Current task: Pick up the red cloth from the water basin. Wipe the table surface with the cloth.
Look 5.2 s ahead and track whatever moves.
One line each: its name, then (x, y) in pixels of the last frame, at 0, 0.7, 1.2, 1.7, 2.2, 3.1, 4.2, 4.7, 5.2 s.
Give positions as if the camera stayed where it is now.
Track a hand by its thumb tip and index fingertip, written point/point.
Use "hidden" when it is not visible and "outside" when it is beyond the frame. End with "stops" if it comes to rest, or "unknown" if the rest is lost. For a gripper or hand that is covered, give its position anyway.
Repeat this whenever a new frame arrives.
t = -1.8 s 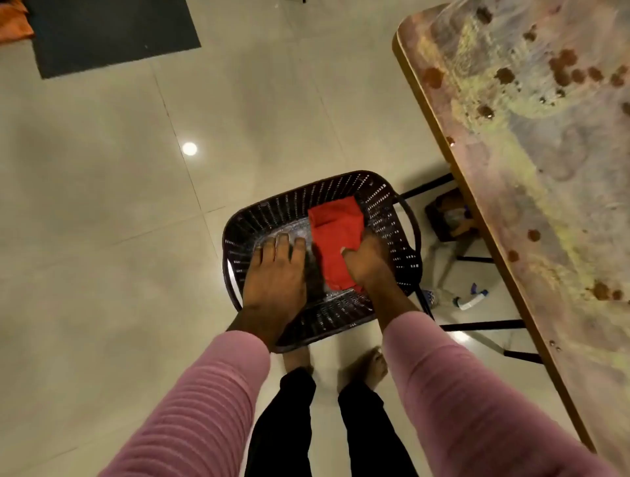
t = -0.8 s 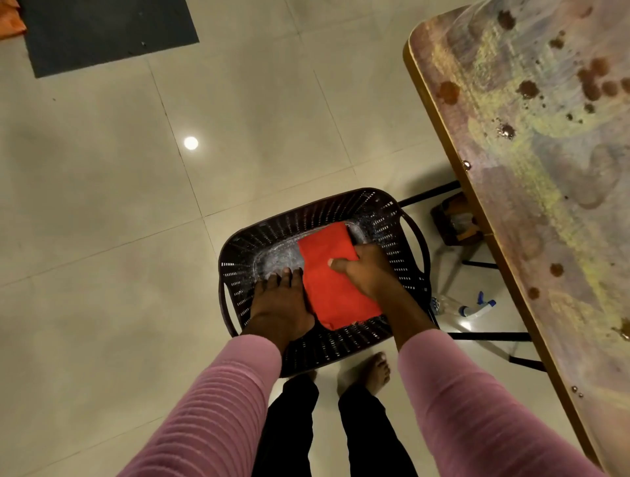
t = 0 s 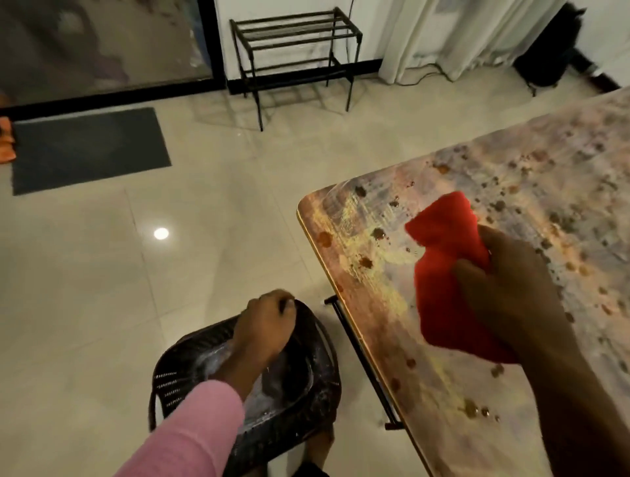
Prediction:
red cloth: (458, 280) (373, 269) (377, 252) (379, 222) (369, 220) (385, 270) (393, 349) (401, 372) (428, 400)
left hand: (291, 300)/(294, 299) (290, 182)/(310, 195) (300, 197)/(313, 192) (304, 195)/(328, 202) (300, 214)/(316, 215) (282, 201)/(286, 204) (291, 213)/(268, 208) (296, 210)/(272, 203) (326, 268)/(299, 255)
right hand: (454, 254)/(443, 240) (347, 262)/(343, 237) (355, 238)/(347, 219) (359, 199)/(354, 181) (354, 196)/(348, 176) (368, 249)/(360, 233) (365, 340)/(354, 329) (372, 364)/(358, 347) (401, 385)/(382, 366)

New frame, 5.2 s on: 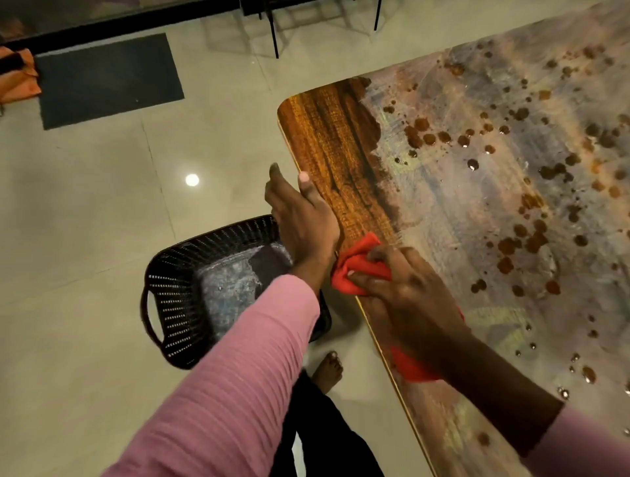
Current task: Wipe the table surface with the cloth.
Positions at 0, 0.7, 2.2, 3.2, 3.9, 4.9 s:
red cloth: (392, 305) (415, 322) (442, 424) outside outside outside
left hand: (301, 174)/(276, 163) (306, 184)/(281, 171) (334, 248)/(298, 231) (347, 290)/(311, 272) (383, 337)/(347, 311) (399, 379)/(363, 346)
right hand: (365, 289)/(350, 272) (402, 294)/(391, 265) (412, 407)/(394, 383) (443, 473)/(419, 442) (477, 461)/(454, 420) outside

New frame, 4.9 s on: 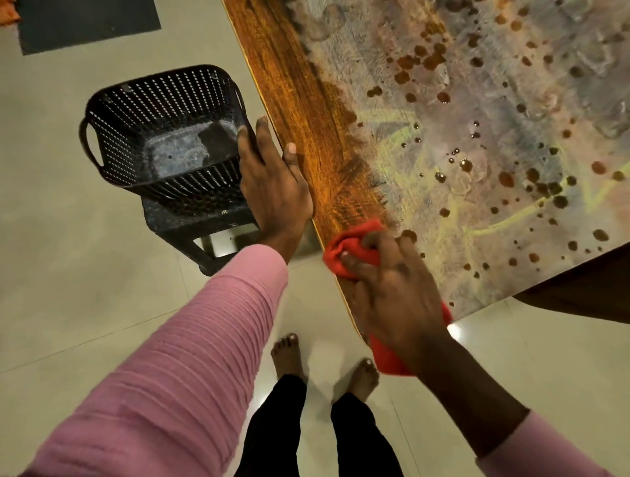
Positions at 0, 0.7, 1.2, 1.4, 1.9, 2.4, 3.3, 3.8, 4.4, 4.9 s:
red cloth: (382, 296) (427, 326) (451, 347) (426, 378) (447, 371) (441, 346) (455, 281) (455, 262) (412, 253) (412, 224)
left hand: (286, 144)/(259, 122) (313, 186)/(275, 164) (309, 208)/(273, 186) (332, 230)/(298, 208) (333, 229)/(297, 209) (336, 229)/(300, 211) (332, 232)/(302, 213) (332, 232)/(302, 216) (320, 203)/(284, 196) (285, 165)/(253, 165)
right hand: (358, 272)/(346, 254) (408, 297)/(389, 272) (430, 320)/(414, 293) (397, 363)/(380, 351) (432, 354)/(407, 331) (423, 329)/(411, 299) (436, 266)/(432, 231) (442, 246)/(437, 219) (386, 240)/(376, 213) (387, 199)/(368, 196)

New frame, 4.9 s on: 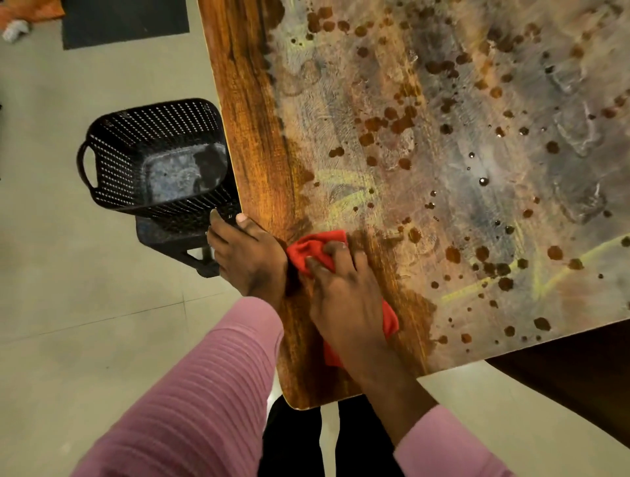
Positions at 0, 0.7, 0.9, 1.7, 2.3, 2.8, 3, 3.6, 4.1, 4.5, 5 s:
red cloth: (341, 296) (367, 246) (352, 232) (360, 202) (354, 173) (359, 150) (317, 138) (286, 123) (293, 91) (323, 69) (324, 47)
left hand: (240, 218)/(213, 213) (241, 217)/(218, 213) (240, 219)/(217, 214) (248, 216)/(224, 208) (219, 123)/(189, 119) (223, 127)/(197, 123) (222, 124)/(198, 122) (222, 128)/(198, 122) (225, 123)/(199, 122) (207, 59)/(178, 51) (209, 40)/(183, 33)
right hand: (315, 273)/(310, 259) (359, 222)/(356, 199) (333, 206)/(337, 191) (352, 178)/(349, 160) (347, 147)/(345, 134) (352, 124)/(349, 111) (298, 120)/(297, 106) (265, 107)/(258, 97) (273, 73)/(271, 59) (315, 34)/(317, 30) (318, 14)/(322, 2)

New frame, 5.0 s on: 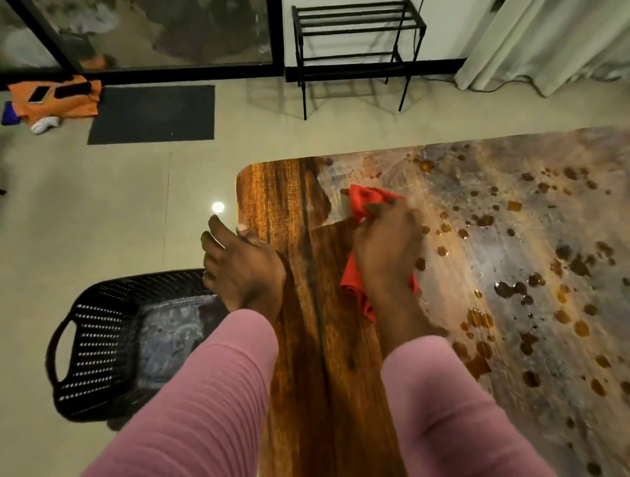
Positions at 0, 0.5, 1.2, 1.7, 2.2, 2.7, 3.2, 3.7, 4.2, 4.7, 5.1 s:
red cloth: (375, 250) (357, 207) (339, 192) (380, 195) (404, 212) (431, 234) (430, 271) (469, 298) (481, 345) (471, 436) outside
left hand: (243, 231)/(214, 219) (246, 227)/(221, 214) (249, 225)/(230, 211) (348, 208)/(331, 180) (352, 211)/(337, 181) (354, 212)/(339, 182) (354, 212)/(339, 180) (356, 214)/(342, 182) (359, 237)/(349, 205) (391, 354)/(379, 310) (404, 416)/(386, 366)
right hand: (371, 219)/(375, 204) (351, 173)/(357, 167) (322, 170)/(321, 157) (367, 177)/(356, 158) (400, 186)/(391, 166) (427, 206)/(419, 185) (431, 241)/(424, 223) (476, 265)/(473, 239) (476, 313)/(470, 281) (456, 418)/(439, 386) outside/(465, 453)

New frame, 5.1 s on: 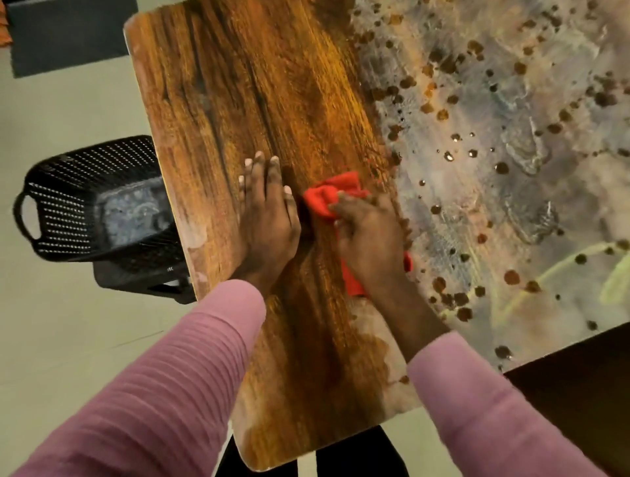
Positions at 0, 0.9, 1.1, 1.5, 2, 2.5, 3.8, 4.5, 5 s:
red cloth: (355, 232) (371, 307) (384, 313) (360, 372) (408, 410) (483, 403) (462, 360) (473, 276) (452, 273)
left hand: (282, 186)/(269, 156) (287, 193)/(273, 161) (287, 193)/(274, 161) (293, 196)/(281, 160) (373, 238)/(360, 199) (376, 241)/(360, 206) (373, 241)/(356, 207) stops
right hand: (342, 222)/(330, 205) (354, 293)/(343, 280) (377, 296)/(368, 278) (352, 362)/(339, 342) (400, 406)/(385, 379) (475, 392)/(468, 366) (446, 354)/(436, 329) (463, 260)/(456, 240) (440, 258)/(434, 239)

